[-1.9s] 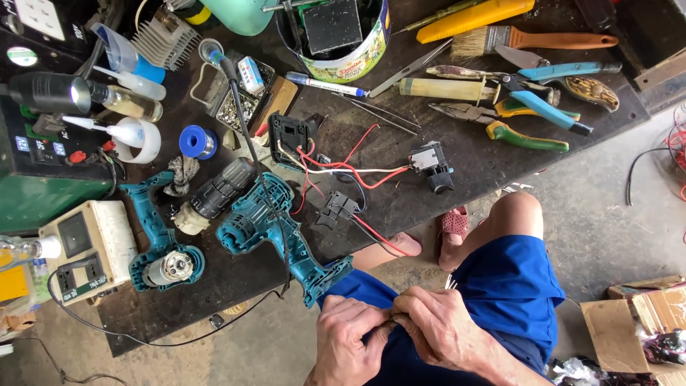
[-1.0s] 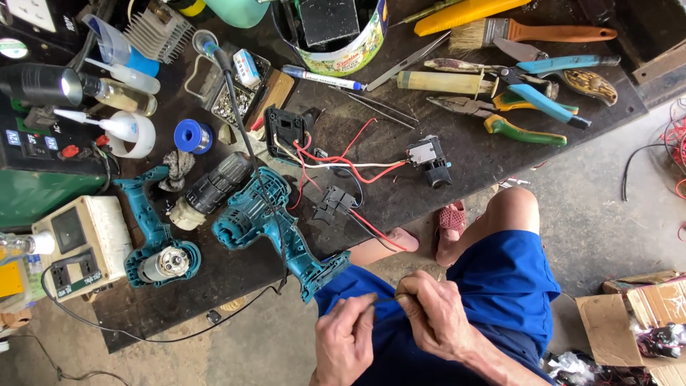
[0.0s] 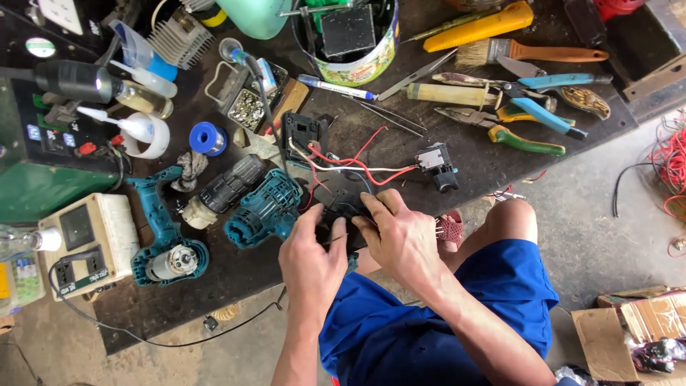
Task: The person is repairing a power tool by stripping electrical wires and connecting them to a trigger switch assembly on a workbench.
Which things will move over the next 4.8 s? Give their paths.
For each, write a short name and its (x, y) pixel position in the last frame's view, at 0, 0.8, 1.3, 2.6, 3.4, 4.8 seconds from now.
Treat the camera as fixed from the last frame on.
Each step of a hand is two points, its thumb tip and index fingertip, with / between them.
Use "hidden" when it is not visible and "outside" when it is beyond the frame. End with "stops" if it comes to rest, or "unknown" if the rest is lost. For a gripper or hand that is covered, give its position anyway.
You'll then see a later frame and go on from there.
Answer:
black trigger switch with wires: (341, 209) (297, 183) (340, 199) stops
white and blue marker pen: (336, 88) (336, 88) (336, 88) (336, 88) (344, 80) (432, 222)
dark red wire with brass terminal: (369, 225) (343, 216) (389, 212) stops
left hand: (340, 223)/(322, 207) (306, 208)/(298, 210) (336, 219)/(346, 216) (345, 253)/(340, 244) (329, 274)/(321, 265) (348, 231)/(325, 211)
right hand: (357, 220)/(366, 193) (358, 224)/(363, 207) (394, 272)/(397, 257) (384, 103)/(389, 98) (354, 87)/(358, 80) (420, 228)/(411, 226)

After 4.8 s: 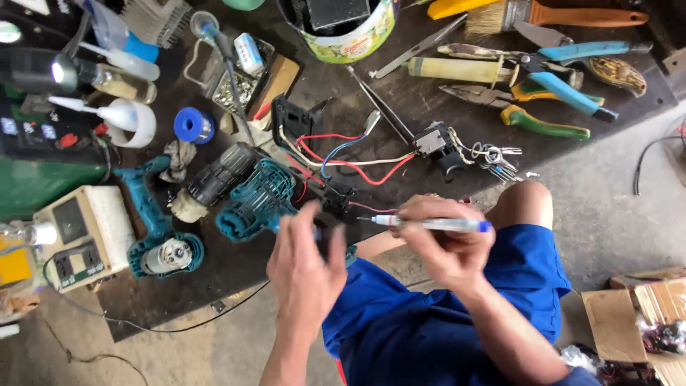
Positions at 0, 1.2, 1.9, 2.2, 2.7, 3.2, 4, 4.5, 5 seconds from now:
white and blue marker pen: (431, 223) (391, 235) (392, 235) (392, 233) (441, 248) (420, 269) (415, 275) (378, 169) (312, 71)
left hand: (341, 231)/(316, 210) (344, 204)/(327, 198) (344, 205)/(328, 200) (345, 203)/(328, 199) (339, 232)/(319, 209) (363, 279)/(368, 248) (386, 304)/(386, 287) (350, 205)/(338, 169) (316, 93)/(292, 88)
right hand: (416, 232)/(407, 227) (367, 224)/(362, 219) (367, 224)/(362, 217) (366, 222)/(362, 217) (401, 239)/(406, 233) (397, 280)/(394, 271) (380, 302)/(382, 295) (404, 243)/(407, 199) (479, 164)/(493, 142)

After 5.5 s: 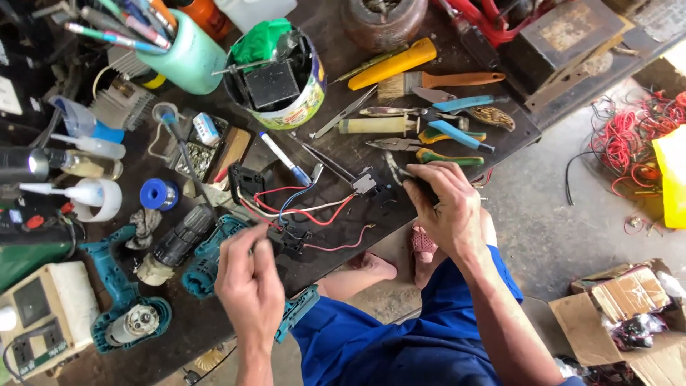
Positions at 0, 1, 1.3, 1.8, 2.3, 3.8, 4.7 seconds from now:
black trigger switch with wires: (290, 238) (305, 250) (311, 251) (311, 246) (312, 241) (316, 248) (318, 252)
bunch of keys and metal pins: (398, 172) hidden hidden hidden hidden (355, 262) hidden
left hand: (263, 242)/(266, 229) (305, 265)/(305, 229) (308, 269)/(309, 231) (334, 243)/(334, 235) (319, 237)/(325, 237) (311, 246)/(326, 241) (310, 248)/(329, 230)
right hand: (407, 183)/(410, 168) (403, 171)/(395, 169) (403, 157)/(404, 159) (387, 251)/(375, 243) (353, 258)/(351, 259) (334, 252)/(329, 254) (335, 266)/(338, 261)

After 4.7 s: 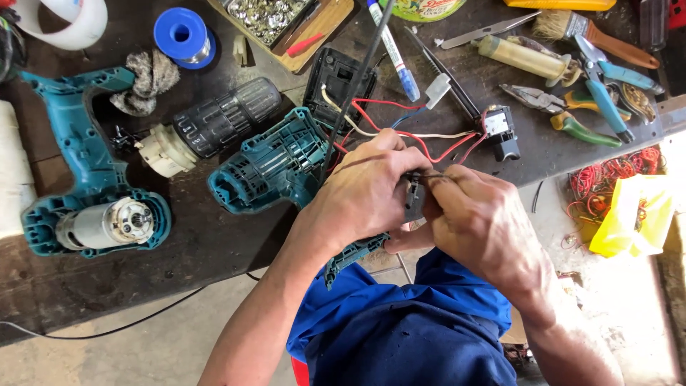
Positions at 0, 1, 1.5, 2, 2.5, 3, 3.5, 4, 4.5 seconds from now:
black trigger switch with wires: (413, 194) (423, 181) (429, 174) (432, 174) (430, 176) (431, 175) (427, 172) stops
left hand: (401, 186)/(432, 171) (444, 130)/(437, 99) (427, 207)/(416, 151) (430, 183)/(434, 154) (427, 184)/(430, 160) (426, 185)/(432, 166) (425, 182)/(424, 165) stops
right hand: (433, 216)/(447, 211) (451, 195)/(445, 185) (460, 190)/(456, 184) (461, 195)/(460, 188) (465, 195)/(465, 191) (467, 194)/(466, 183) (467, 188)/(464, 179) (460, 195)/(460, 181) (457, 191)/(457, 180)

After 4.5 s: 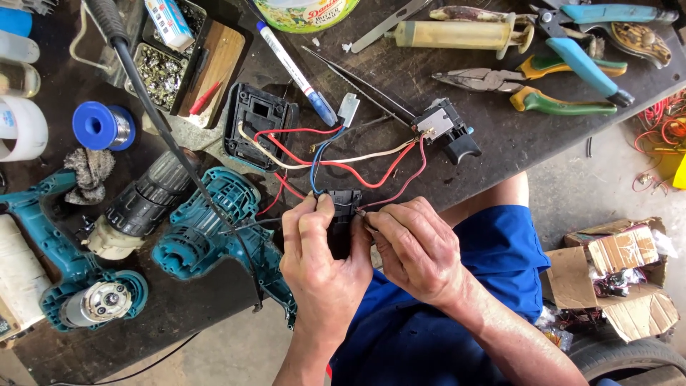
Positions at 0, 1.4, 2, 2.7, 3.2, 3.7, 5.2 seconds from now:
black trigger switch with wires: (342, 207) (346, 202) (347, 200) (348, 201) (353, 208) stops
left hand: (350, 213)/(331, 205) (351, 207)/(337, 202) (353, 207)/(338, 205) (352, 206)/(339, 203) (360, 213)/(344, 205) (361, 215)/(353, 203) (364, 217)/(346, 208)
right hand: (375, 231)/(374, 216) (370, 227)/(375, 213) (369, 223)/(374, 210) (367, 220)/(371, 210) (384, 233)/(377, 215) (373, 237)/(376, 216) (399, 229)/(398, 223)

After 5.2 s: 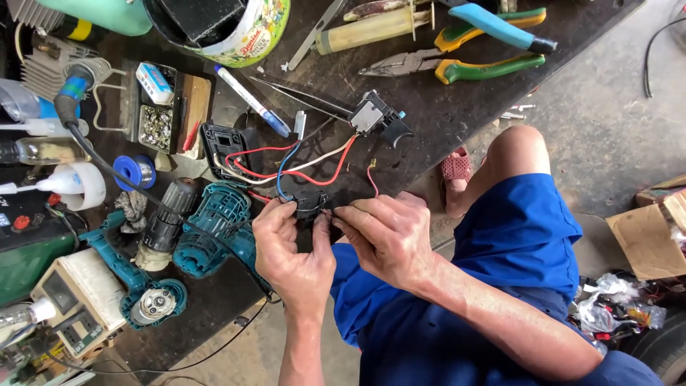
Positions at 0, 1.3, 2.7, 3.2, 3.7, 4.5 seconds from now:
black trigger switch with wires: (310, 204) (317, 205) (329, 212) (303, 204) (280, 197) (280, 197)
left hand: (321, 211)/(294, 206) (324, 214)/(301, 206) (320, 214)/(329, 197) (273, 205)/(276, 189) (260, 231)/(260, 205) (341, 283)/(346, 292)
right hand: (340, 217)/(337, 212) (342, 214)/(338, 208) (342, 225)/(347, 227) (360, 275)/(362, 267) (377, 247)/(364, 242) (407, 193)/(422, 214)

